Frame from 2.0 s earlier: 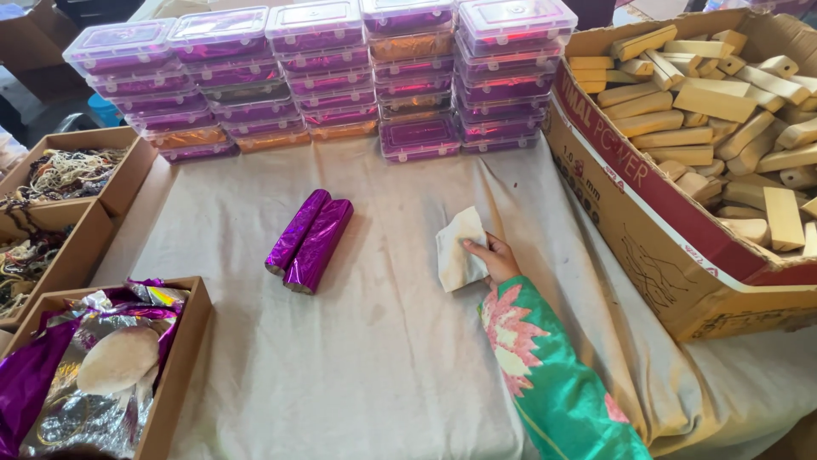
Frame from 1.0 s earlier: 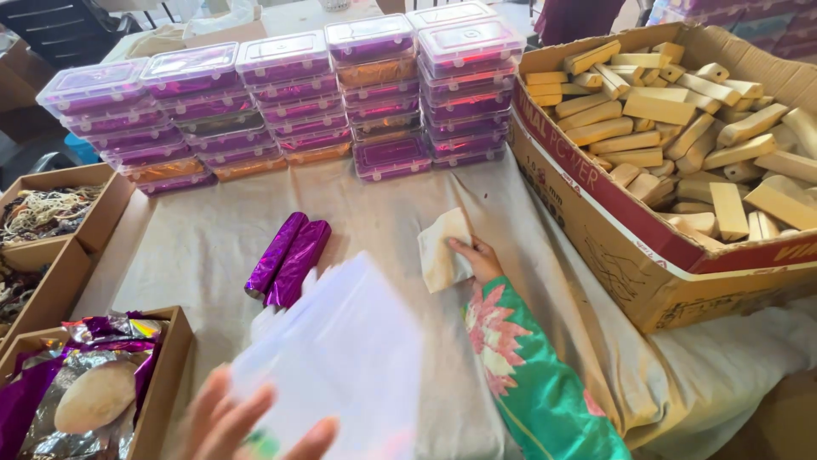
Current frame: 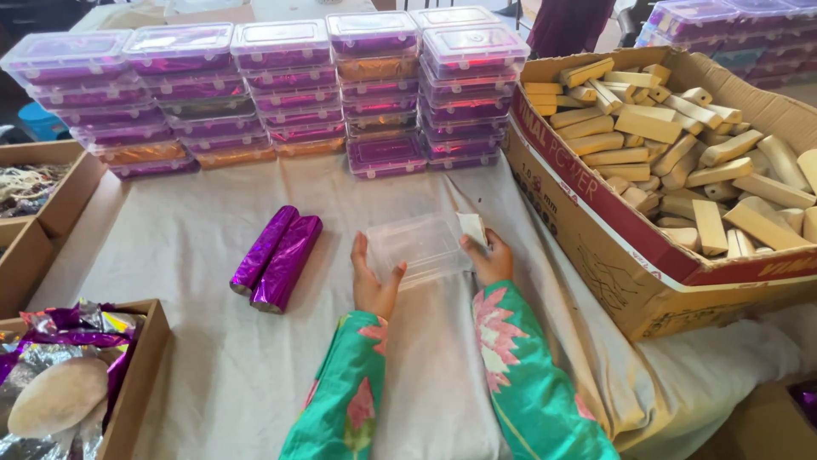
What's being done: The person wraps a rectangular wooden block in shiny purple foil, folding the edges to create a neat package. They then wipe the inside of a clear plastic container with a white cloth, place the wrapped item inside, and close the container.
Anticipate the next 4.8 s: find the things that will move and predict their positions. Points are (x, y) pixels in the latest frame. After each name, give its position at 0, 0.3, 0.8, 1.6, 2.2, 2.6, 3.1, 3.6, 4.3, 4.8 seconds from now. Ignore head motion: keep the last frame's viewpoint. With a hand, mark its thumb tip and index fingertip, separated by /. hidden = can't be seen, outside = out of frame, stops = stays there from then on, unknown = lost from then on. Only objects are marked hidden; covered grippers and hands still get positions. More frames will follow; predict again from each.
white cloth: (471, 230) (472, 232) (479, 220) (438, 227) (408, 243) (397, 262) (389, 274) (375, 280) (418, 245) (418, 247)
left hand: (403, 263)/(358, 234) (415, 256)/(371, 224) (442, 298)/(435, 260) (412, 291)/(369, 235) (396, 295)/(353, 235) (397, 297)/(349, 228) (394, 286)/(349, 231) (395, 293)/(353, 231) (399, 298)/(357, 234) (402, 295)/(356, 235)
right hand: (465, 238)/(471, 232) (464, 239)/(468, 230) (484, 225)/(481, 216) (448, 245)/(452, 231) (404, 278)/(410, 238) (413, 260)/(406, 255) (405, 279)/(386, 253) (383, 291)/(373, 261) (434, 254)/(420, 239) (420, 252)/(425, 236)

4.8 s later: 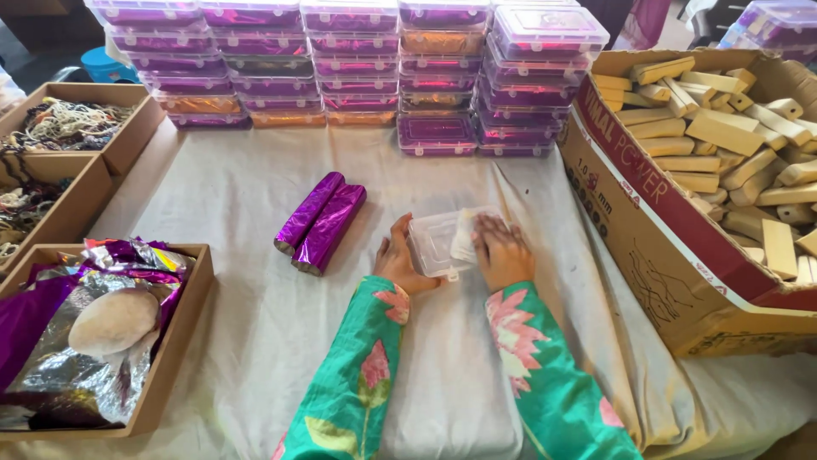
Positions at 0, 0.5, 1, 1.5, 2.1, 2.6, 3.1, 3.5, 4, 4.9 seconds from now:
white cloth: (467, 235) (444, 236) (421, 245) (418, 251) (415, 257) (433, 245) (451, 233) (442, 233) (414, 244) hidden
left hand: (444, 282)/(405, 215) (443, 283)/(405, 216) (438, 284)/(400, 213) (432, 271)/(395, 214) (435, 280)/(398, 213) (431, 278)/(394, 213) (436, 280)/(396, 213) (436, 281)/(394, 213) (429, 271)/(393, 211) (436, 275)/(391, 212)
right hand: (470, 240)/(475, 225) (450, 245)/(453, 217) (428, 246)/(423, 225) (413, 256)/(411, 225) (423, 258)/(421, 240) (417, 266)/(410, 236) (454, 245)/(451, 221) (446, 248)/(441, 229) (412, 256)/(412, 230) (465, 228)/(464, 209)

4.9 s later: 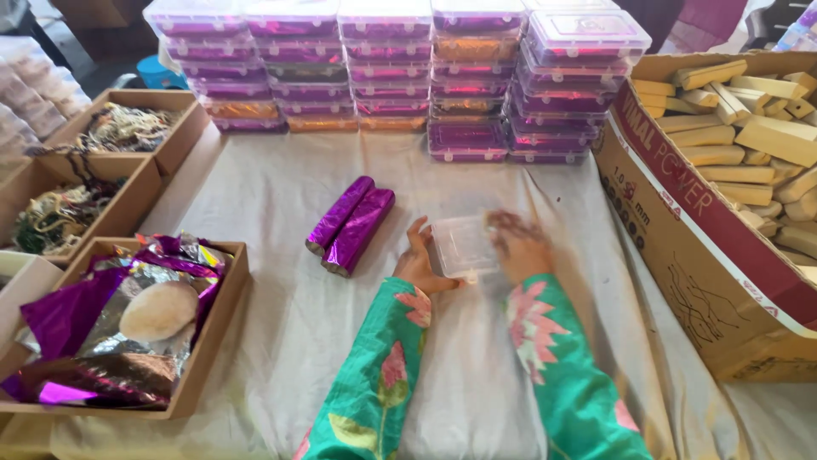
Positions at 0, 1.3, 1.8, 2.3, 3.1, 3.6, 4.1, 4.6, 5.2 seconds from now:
white cloth: hidden (501, 227) (474, 271) (530, 233) (539, 220) (521, 242) (530, 231) (489, 260) (454, 248)
clear plastic container with hinged lid: (483, 245) (487, 248) (493, 249) (490, 249) (481, 255) (468, 254) (479, 235) stops
left hand: (462, 282)/(421, 216) (466, 286)/(431, 218) (463, 286)/(431, 217) (465, 289)/(447, 221) (435, 223)/(420, 226) (421, 229)/(412, 249) (478, 287)/(456, 232) (476, 284)/(451, 228) (467, 275)/(434, 219)
right hand: (494, 237)/(495, 218) (502, 237)/(517, 211) (476, 276)/(455, 256) (529, 239)/(533, 228) (542, 230)/(539, 221) (518, 255)/(519, 234) (530, 240)/(531, 223) (482, 249)/(485, 249) (450, 264)/(451, 258)

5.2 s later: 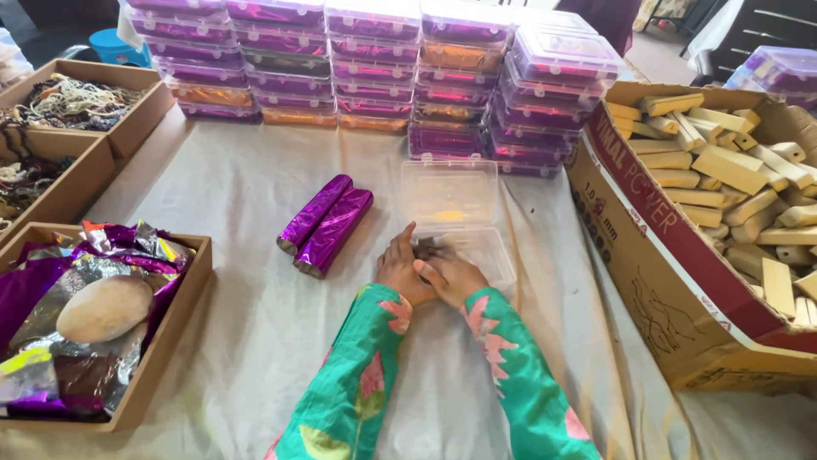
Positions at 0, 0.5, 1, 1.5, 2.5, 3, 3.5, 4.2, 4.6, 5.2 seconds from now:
white cloth: (428, 248) (429, 258) (431, 268) (469, 256) (416, 254) (442, 265) (467, 276) (419, 252) (430, 249) (419, 254)
left hand: (440, 275)/(407, 219) (453, 290)/(406, 221) (449, 292)/(405, 224) (450, 292)/(406, 226) (447, 289)/(402, 226) (446, 289)/(399, 224) (451, 290)/(403, 226) (447, 291)/(402, 225) stops
right hand: (424, 263)/(424, 258) (445, 261)/(463, 279) (424, 264)/(428, 266) (489, 261)/(471, 250) (424, 257)/(415, 251) (434, 272)/(422, 273) (478, 276)/(466, 276) (430, 272)/(420, 273) (451, 256)/(431, 252) (423, 267)/(413, 259)

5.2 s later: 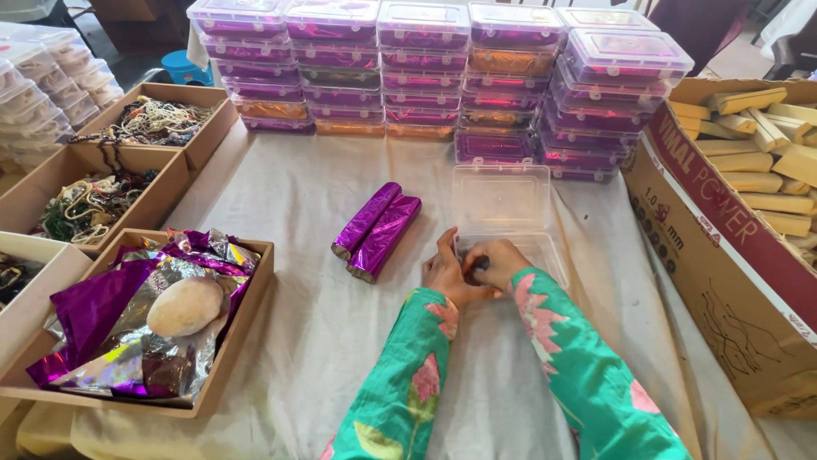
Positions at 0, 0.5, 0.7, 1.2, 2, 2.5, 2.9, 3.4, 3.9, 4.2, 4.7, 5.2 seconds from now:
white cloth: (472, 261) (464, 256) (475, 256) (486, 260) (523, 263) (465, 240) (506, 249) (471, 246) (526, 252) (500, 259) (471, 256) (475, 268)
right hand: (476, 274)/(466, 266) (470, 264)/(461, 257) (478, 267)/(470, 250) (489, 262)/(490, 256) (540, 282)/(531, 279) (476, 264)/(465, 264) (513, 264)/(499, 254) (477, 262)/(467, 252) (529, 266)/(521, 259) (505, 258)/(498, 247) (488, 270)/(471, 267) (487, 271)/(471, 269)

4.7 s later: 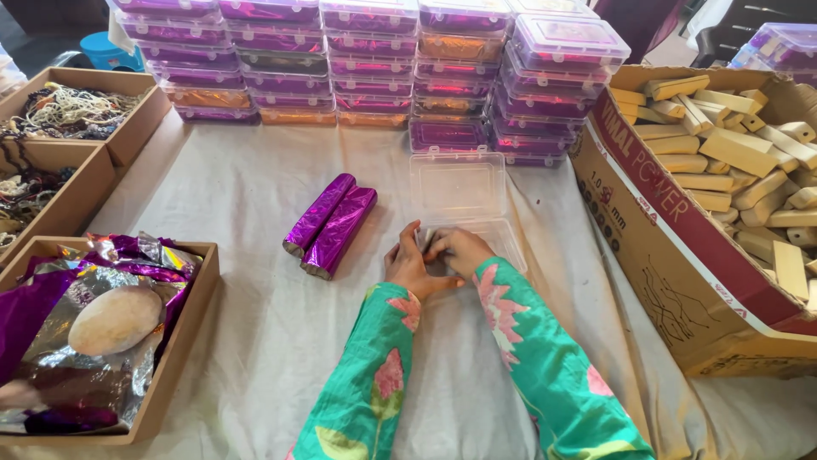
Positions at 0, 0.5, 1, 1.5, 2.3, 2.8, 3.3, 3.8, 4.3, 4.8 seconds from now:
white cloth: (428, 244) (431, 256) (480, 253) (428, 246) (490, 263) (424, 240) (461, 235) (495, 260) (426, 248) (444, 258)
right hand: (444, 257)/(428, 255) (444, 258)/(428, 257) (475, 250)/(476, 245) (444, 266)/(431, 260) (503, 272)/(488, 271) (439, 264)/(426, 262) (477, 257)/(456, 244) (494, 265)/(498, 258) (436, 254)/(424, 248) (459, 272)/(450, 270)

